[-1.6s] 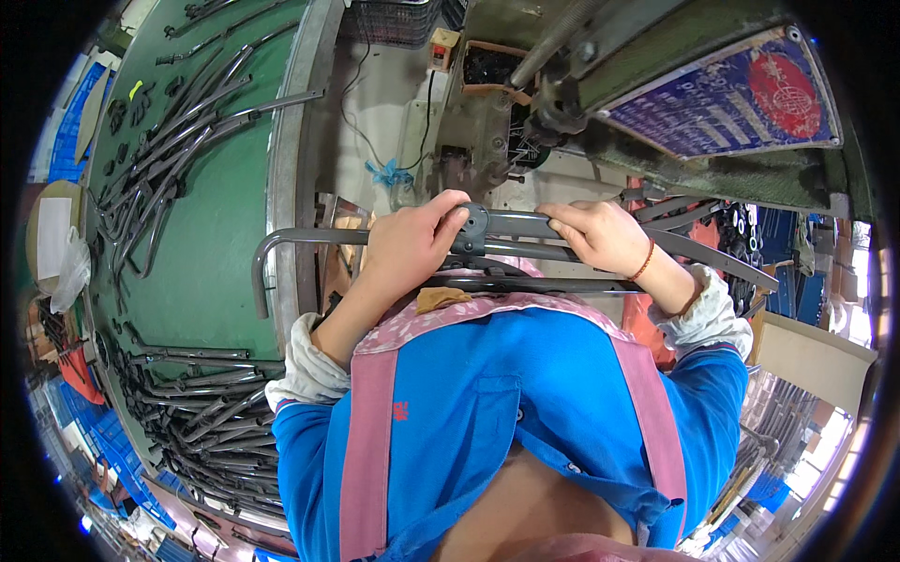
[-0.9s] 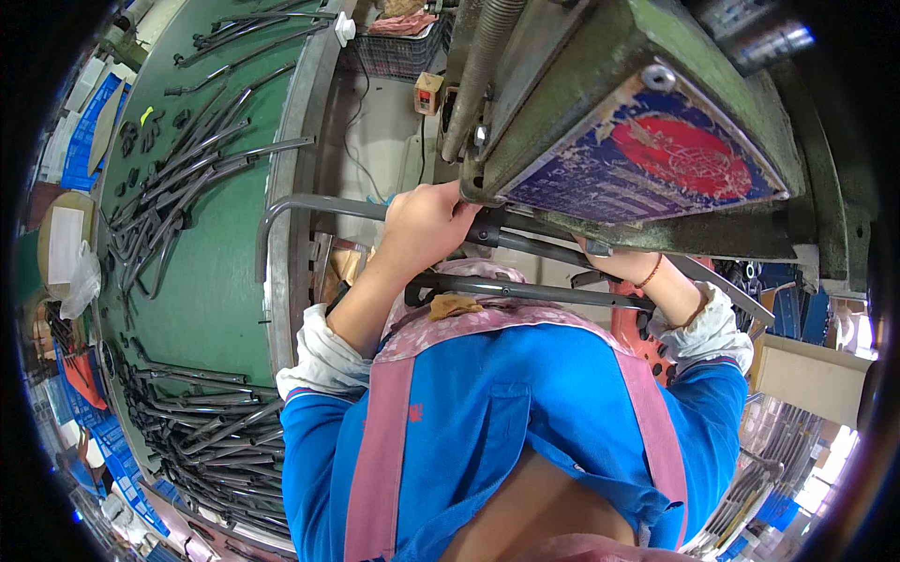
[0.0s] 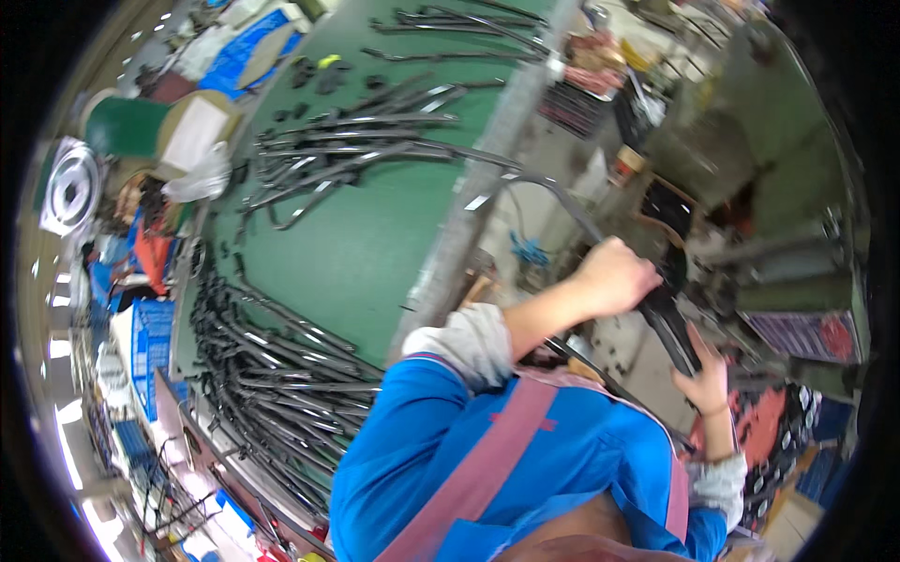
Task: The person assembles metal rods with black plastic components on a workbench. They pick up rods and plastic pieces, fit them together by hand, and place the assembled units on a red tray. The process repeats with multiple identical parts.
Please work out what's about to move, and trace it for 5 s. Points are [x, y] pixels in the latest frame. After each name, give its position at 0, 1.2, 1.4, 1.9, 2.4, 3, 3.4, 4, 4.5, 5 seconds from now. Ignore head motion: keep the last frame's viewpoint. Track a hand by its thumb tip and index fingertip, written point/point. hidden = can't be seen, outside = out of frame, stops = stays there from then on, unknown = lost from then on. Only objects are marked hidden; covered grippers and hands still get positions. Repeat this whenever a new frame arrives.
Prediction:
black hinged metal rod assembly: [661, 309] [642, 349] [631, 376] [669, 402] [666, 400] [662, 403] [663, 399] [662, 398] [659, 397] [666, 386]
round black plastic cap: hidden hidden hidden hidden [747, 395] [657, 378] [658, 377] [647, 377] [646, 381] [652, 369]
left hand: [653, 281]/[636, 282] [631, 300]/[623, 288] [615, 362]/[588, 346] [642, 387]/[616, 374] [640, 392]/[615, 377] [643, 397]/[624, 378] [645, 396]/[624, 378] [638, 396]/[616, 378] [656, 375]/[622, 371] [661, 359]/[621, 359]
right hand: [678, 369]/[689, 321] [658, 399]/[672, 346] [647, 414]/[653, 366] [739, 402]/[738, 401] [749, 397]/[752, 388] [664, 388]/[670, 381] [667, 383]/[675, 380] [659, 375]/[666, 369] [661, 375]/[656, 371] [670, 435]/[696, 387]

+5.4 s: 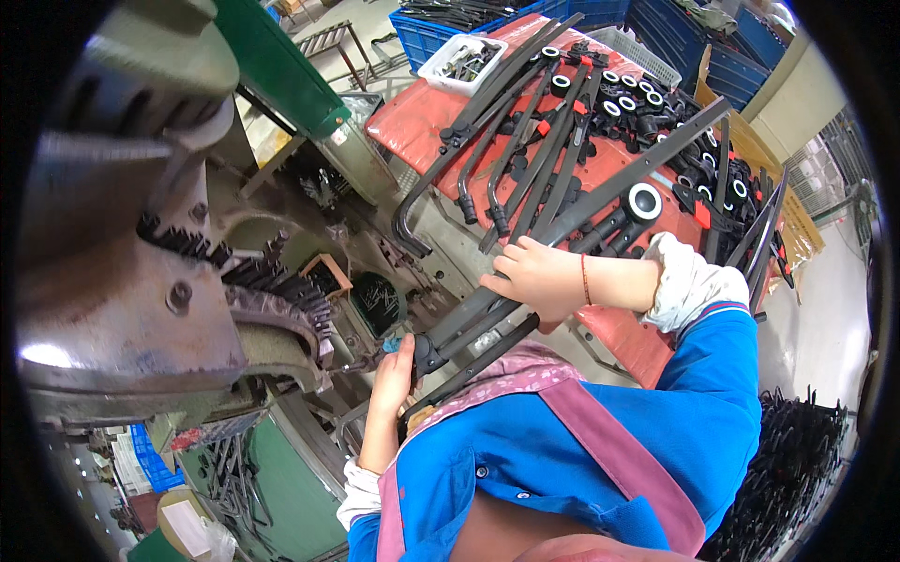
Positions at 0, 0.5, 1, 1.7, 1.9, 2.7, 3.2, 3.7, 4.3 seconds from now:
black hinged metal rod assembly: [485, 309] [491, 168] [517, 123] [517, 123] [517, 123] hidden hidden hidden hidden
round black plastic cap: [420, 353] [446, 208] [500, 124] hidden hidden hidden hidden hidden hidden
hooked metal rod with black plastic joint: hidden hidden hidden hidden [248, 473] [248, 473] [257, 484] [272, 508] [292, 498]
left hand: [405, 338]/[418, 372] [452, 299]/[417, 257] [502, 178]/[476, 157] [421, 405]/[412, 394] [399, 455]/[390, 448] [280, 450]/[266, 444] [272, 455]/[261, 445] [327, 471]/[311, 452] [342, 445]/[334, 433]
right hand: [548, 319]/[491, 280] [542, 162]/[491, 135] [543, 169]/[529, 148] [372, 269]/[371, 263] [338, 270]/[337, 262] [337, 265]/[342, 252] [379, 300]/[380, 297] [379, 300]/[380, 293] [386, 311]/[394, 293]

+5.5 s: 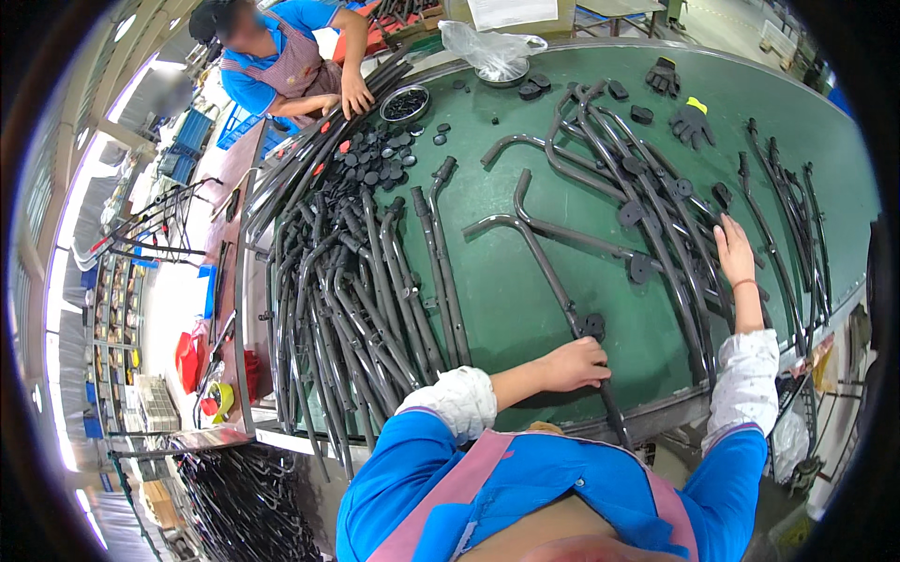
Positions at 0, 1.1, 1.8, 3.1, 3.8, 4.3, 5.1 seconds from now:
hooked metal rod with black plastic joint: [571, 315] [576, 323] [571, 343] [566, 390] [567, 464] [523, 488] [529, 461]
bunch of bent metal rods with plastic joints: [661, 211] [657, 244] [625, 263] [633, 263] stops
left hand: [596, 388]/[603, 376] [593, 391]/[606, 376] [576, 415]/[590, 402] [573, 449]/[590, 444] [567, 505]/[584, 501] [550, 531]/[564, 523] [556, 504]/[575, 499]
right hand: [719, 232]/[727, 217] [718, 248]/[730, 254] [673, 326]/[689, 336] outside [684, 550]/[692, 548] [729, 510]/[731, 510] outside/[686, 559]

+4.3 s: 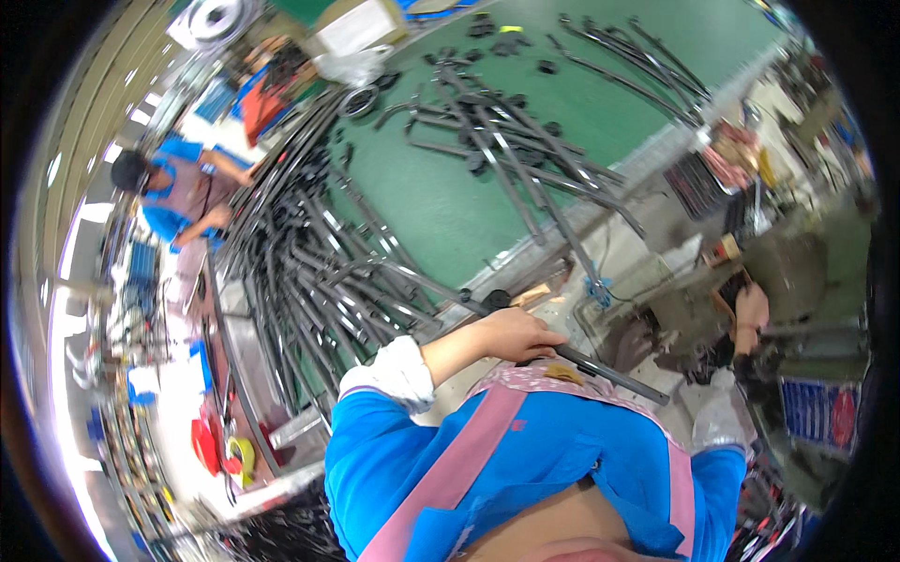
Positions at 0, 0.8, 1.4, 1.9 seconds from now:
hooked metal rod with black plastic joint: [484, 311] [471, 280] [515, 275] [540, 305]
left hand: [548, 356]/[558, 345] [534, 324]/[549, 313] [551, 330]/[568, 322] [574, 347]/[586, 340]
right hand: [744, 285]/[747, 287] [735, 332]/[732, 335] [711, 365]/[717, 360] [693, 348]/[701, 347]

